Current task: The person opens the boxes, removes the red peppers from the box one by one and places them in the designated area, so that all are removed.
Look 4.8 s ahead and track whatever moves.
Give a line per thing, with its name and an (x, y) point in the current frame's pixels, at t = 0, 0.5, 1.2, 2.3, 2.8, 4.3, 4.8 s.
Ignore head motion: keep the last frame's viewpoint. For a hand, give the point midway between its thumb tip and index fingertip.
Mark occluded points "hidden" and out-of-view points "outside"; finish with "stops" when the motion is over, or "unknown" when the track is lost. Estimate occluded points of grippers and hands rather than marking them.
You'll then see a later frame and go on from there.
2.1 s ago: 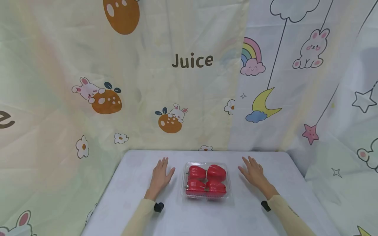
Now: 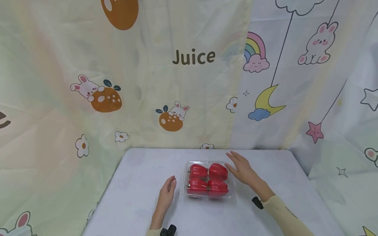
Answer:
left hand: (176, 179) (177, 183) (180, 189) (183, 191) (183, 193) (184, 194) (185, 195)
right hand: (229, 161) (223, 164) (212, 170) (197, 182) (189, 191) (184, 201) (184, 201)

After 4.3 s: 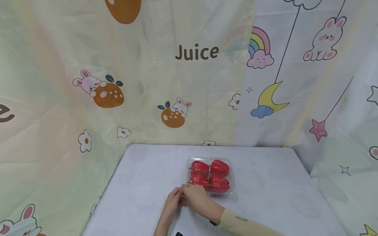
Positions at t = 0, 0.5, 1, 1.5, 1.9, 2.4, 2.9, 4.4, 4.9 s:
right hand: (186, 197) (186, 197) (185, 198) (184, 197) (185, 196) (186, 195) (187, 196) (189, 193) (191, 189)

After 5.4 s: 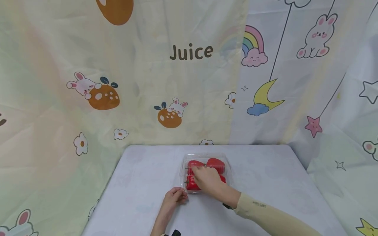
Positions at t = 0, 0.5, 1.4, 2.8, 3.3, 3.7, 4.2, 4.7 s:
left hand: (185, 192) (183, 188) (186, 164) (191, 170) stops
right hand: (195, 179) (212, 169) (233, 155) (234, 144) (230, 148) (230, 151) stops

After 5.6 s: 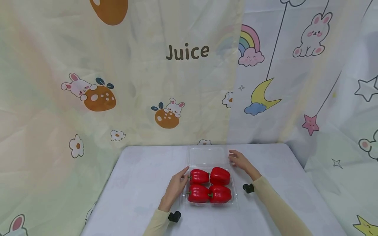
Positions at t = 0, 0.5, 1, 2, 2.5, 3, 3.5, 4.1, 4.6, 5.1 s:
right hand: (231, 155) (230, 156) (231, 157) (231, 161) (229, 162) (227, 164) (224, 167) (219, 172) (216, 176) (216, 179)

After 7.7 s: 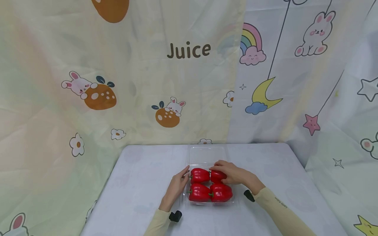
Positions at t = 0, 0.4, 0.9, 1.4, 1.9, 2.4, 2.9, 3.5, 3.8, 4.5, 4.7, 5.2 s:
red bell pepper: (220, 175) (220, 175) (220, 175) (220, 174) (220, 174) (220, 173) (220, 173) (220, 171) (222, 170) (224, 169) stops
right hand: (218, 178) (218, 178) (218, 177) (218, 177) (219, 177) (218, 176) (218, 176) (219, 173) (220, 173) (223, 171) stops

